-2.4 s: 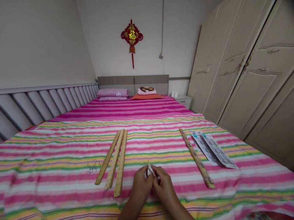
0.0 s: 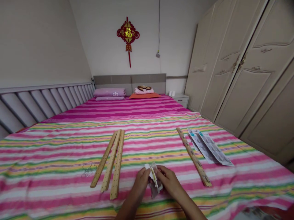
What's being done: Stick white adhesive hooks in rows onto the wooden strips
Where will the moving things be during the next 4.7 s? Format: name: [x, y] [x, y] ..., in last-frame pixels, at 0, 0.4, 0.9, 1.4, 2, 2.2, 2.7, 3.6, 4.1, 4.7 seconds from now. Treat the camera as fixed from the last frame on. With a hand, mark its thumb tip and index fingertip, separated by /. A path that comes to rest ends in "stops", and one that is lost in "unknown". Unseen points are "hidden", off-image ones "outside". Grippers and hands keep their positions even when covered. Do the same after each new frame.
clear plastic blister pack: [156, 182] [154, 181] [157, 181] [162, 181] [164, 173] [163, 171] [163, 170] [163, 171] [162, 172] [159, 172]
white backing card: [151, 173] [149, 174] [151, 173] [150, 175] [145, 172] [143, 172] [135, 156] [139, 142] [141, 135] [141, 135]
left hand: [152, 168]/[153, 173] [151, 168]/[151, 174] [156, 175]/[157, 179] [156, 171]/[160, 171] [144, 165]/[146, 164] [140, 166]/[142, 165] [131, 154]/[132, 152] unknown
right hand: [155, 169]/[152, 168] [153, 175]/[153, 163] [156, 180]/[150, 172] [163, 178]/[158, 170] [166, 173]/[161, 164] [165, 171]/[162, 162] [165, 169]/[163, 161] [165, 168]/[162, 161] [165, 171]/[164, 164] [167, 164]/[162, 162]

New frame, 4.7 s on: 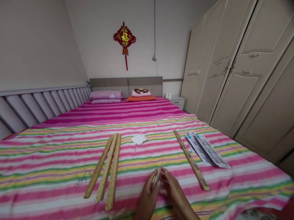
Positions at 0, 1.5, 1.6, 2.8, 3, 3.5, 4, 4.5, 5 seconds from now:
clear plastic blister pack: [157, 178] [151, 171] [151, 170] [144, 140] [143, 140] [144, 131] stops
left hand: [159, 182]/[157, 170] [145, 179]/[143, 169] [144, 179]/[143, 169] [136, 168]/[138, 164] [138, 168]/[139, 165] [138, 168]/[139, 166] [136, 168]/[139, 166] [140, 183]/[138, 170] [134, 180]/[135, 168]
right hand: [164, 169]/[159, 167] [159, 178]/[157, 170] [159, 179]/[157, 170] [148, 139]/[148, 136] [142, 153]/[139, 153] [139, 143]/[135, 140] [146, 148]/[144, 149] [156, 177]/[155, 171] [152, 181]/[146, 172]

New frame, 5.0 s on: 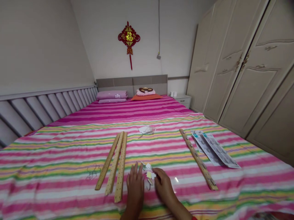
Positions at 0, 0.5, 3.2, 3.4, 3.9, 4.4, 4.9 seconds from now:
perforated wooden strip: [121, 164] [121, 164] [171, 166] [172, 168] [171, 163] stops
left hand: [141, 176]/[142, 165] [141, 179]/[140, 166] [176, 211]/[171, 192] [158, 200]/[160, 192] [152, 183]/[147, 161] [149, 183]/[144, 167] [150, 176]/[150, 170]
right hand: [158, 178]/[152, 169] [150, 188]/[148, 173] [170, 176]/[174, 167] [170, 175]/[173, 167] [168, 175]/[167, 168] [156, 180]/[151, 177] [157, 172]/[153, 177]

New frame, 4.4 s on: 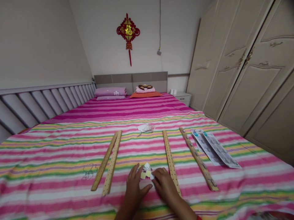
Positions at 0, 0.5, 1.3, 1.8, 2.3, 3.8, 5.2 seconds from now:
white adhesive hook: [152, 176] [153, 176] [153, 180] [152, 179] [154, 180] stops
left hand: [147, 183]/[143, 167] [148, 177]/[149, 171] [151, 179]/[150, 175] [152, 182]/[151, 174] [152, 184]/[154, 176] [153, 184]/[155, 187] [154, 187]/[155, 190]
right hand: [155, 180]/[150, 177] [156, 173]/[152, 177] [157, 184]/[153, 177] [156, 186]/[153, 178] [156, 188]/[152, 180] [158, 189]/[150, 183] [154, 187]/[153, 181]

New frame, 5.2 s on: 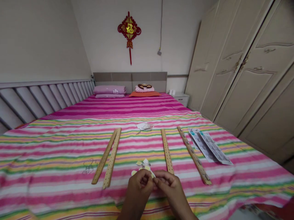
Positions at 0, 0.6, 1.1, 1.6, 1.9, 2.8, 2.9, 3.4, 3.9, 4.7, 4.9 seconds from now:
perforated wooden strip: [168, 161] [168, 161] [168, 161] [168, 161] [168, 161] [168, 161] [168, 161] [168, 163] [162, 163] [160, 158] [159, 158]
white adhesive hook: [153, 175] [154, 176] [157, 178] [155, 179] [159, 181] [158, 178] [156, 176] [149, 175] [150, 174] [153, 174] [153, 174]
left hand: [153, 179]/[154, 181] [154, 180]/[154, 182] [156, 183]/[155, 186] [155, 180]/[154, 184] [157, 185]/[157, 188] [156, 180]/[155, 181] [155, 179]/[153, 181] [148, 177]/[146, 179] [150, 175]/[148, 178] [152, 174]/[150, 178] [153, 176]/[151, 178]
right hand: [153, 179]/[152, 174] [156, 180]/[154, 177] [156, 178]/[156, 179] [158, 177]/[155, 180] [161, 182]/[158, 176] [163, 176]/[159, 170] [166, 168]/[166, 166] [168, 172]/[167, 170] [164, 172]/[161, 168] [159, 163]/[160, 160] [160, 165]/[159, 163]

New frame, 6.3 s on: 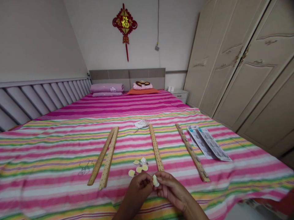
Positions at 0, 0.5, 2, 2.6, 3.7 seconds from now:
white adhesive hook: [156, 181] [158, 181] [167, 160] [165, 171] [164, 179]
left hand: [153, 183]/[153, 185] [152, 183]/[153, 184] [139, 125]/[137, 124] [156, 167]/[155, 164] [165, 198]/[165, 191]
right hand: [157, 179]/[155, 176] [158, 179]/[155, 173] [167, 158]/[166, 156] [163, 169]/[165, 166] [164, 177]/[171, 164]

